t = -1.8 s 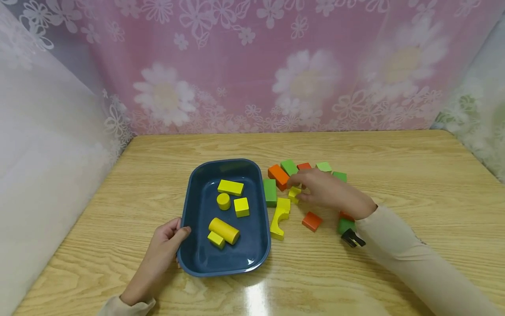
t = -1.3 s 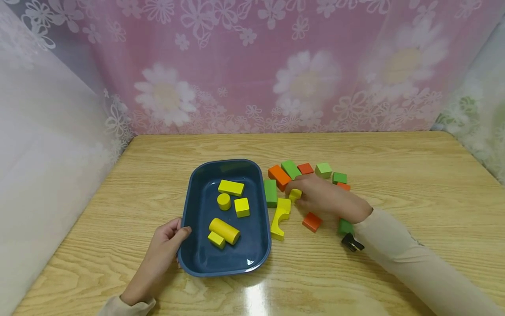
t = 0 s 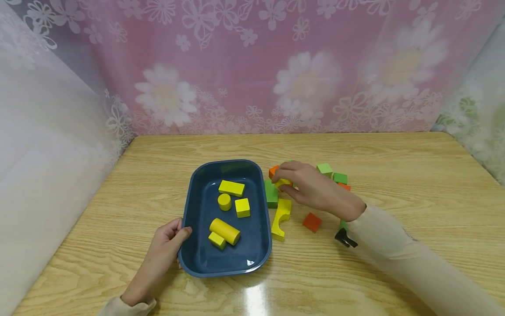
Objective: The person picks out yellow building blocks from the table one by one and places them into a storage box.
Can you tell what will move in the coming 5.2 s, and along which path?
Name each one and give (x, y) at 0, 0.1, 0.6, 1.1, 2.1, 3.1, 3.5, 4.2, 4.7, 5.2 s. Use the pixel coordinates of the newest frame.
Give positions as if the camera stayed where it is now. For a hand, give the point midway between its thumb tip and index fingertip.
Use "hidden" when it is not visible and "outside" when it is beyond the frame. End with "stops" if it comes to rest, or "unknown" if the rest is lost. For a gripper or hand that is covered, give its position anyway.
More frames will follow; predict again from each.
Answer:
small yellow cube block: (282, 183) (278, 181) (233, 201) hidden hidden hidden (215, 221) (219, 216) stops
right hand: (282, 188) (276, 185) (239, 203) (219, 217) (217, 220) (217, 221) (218, 222) (223, 208) (269, 191) (289, 204)

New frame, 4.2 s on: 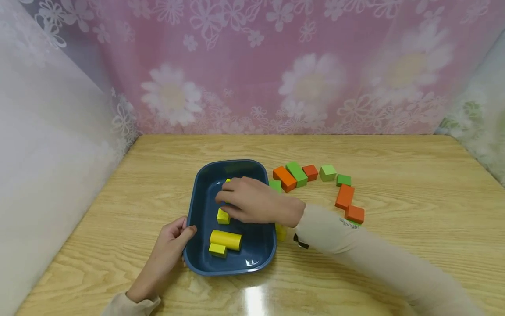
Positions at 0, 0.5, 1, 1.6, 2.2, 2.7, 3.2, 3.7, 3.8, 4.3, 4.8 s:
right hand: (228, 208) (274, 192) (294, 204) (290, 208) (289, 215) (289, 216) (289, 216) (290, 216) (290, 215) (288, 212) (289, 209)

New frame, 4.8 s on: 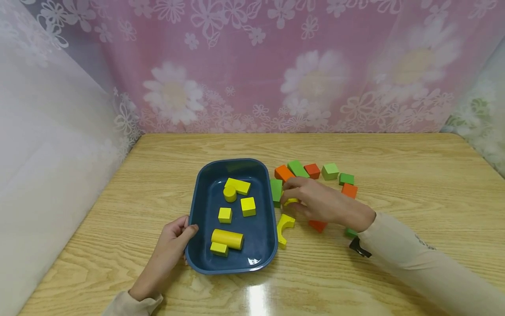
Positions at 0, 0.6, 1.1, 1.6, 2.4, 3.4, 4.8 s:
small yellow rectangular block: (290, 202) (289, 198) (275, 181) (262, 184) (249, 207) (245, 209) (245, 209)
right hand: (291, 208) (290, 204) (278, 191) (267, 195) (251, 211) (247, 214) (246, 215)

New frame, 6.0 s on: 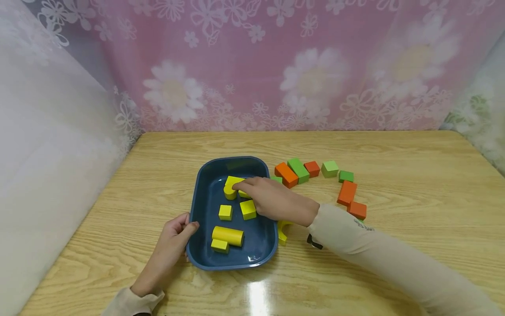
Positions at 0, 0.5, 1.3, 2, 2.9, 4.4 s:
yellow arch block: (282, 231) (282, 231) (282, 231) (282, 231) (289, 219) (231, 197)
right hand: (249, 192) (266, 183) (287, 215) (283, 227) (300, 217) (236, 201)

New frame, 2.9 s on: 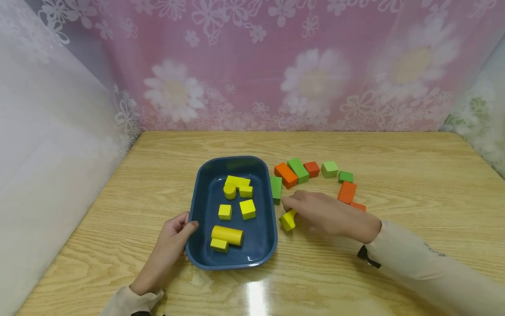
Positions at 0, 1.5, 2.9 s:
yellow arch block: (289, 219) (231, 197) (230, 210)
right hand: (299, 217) (235, 201) (234, 210)

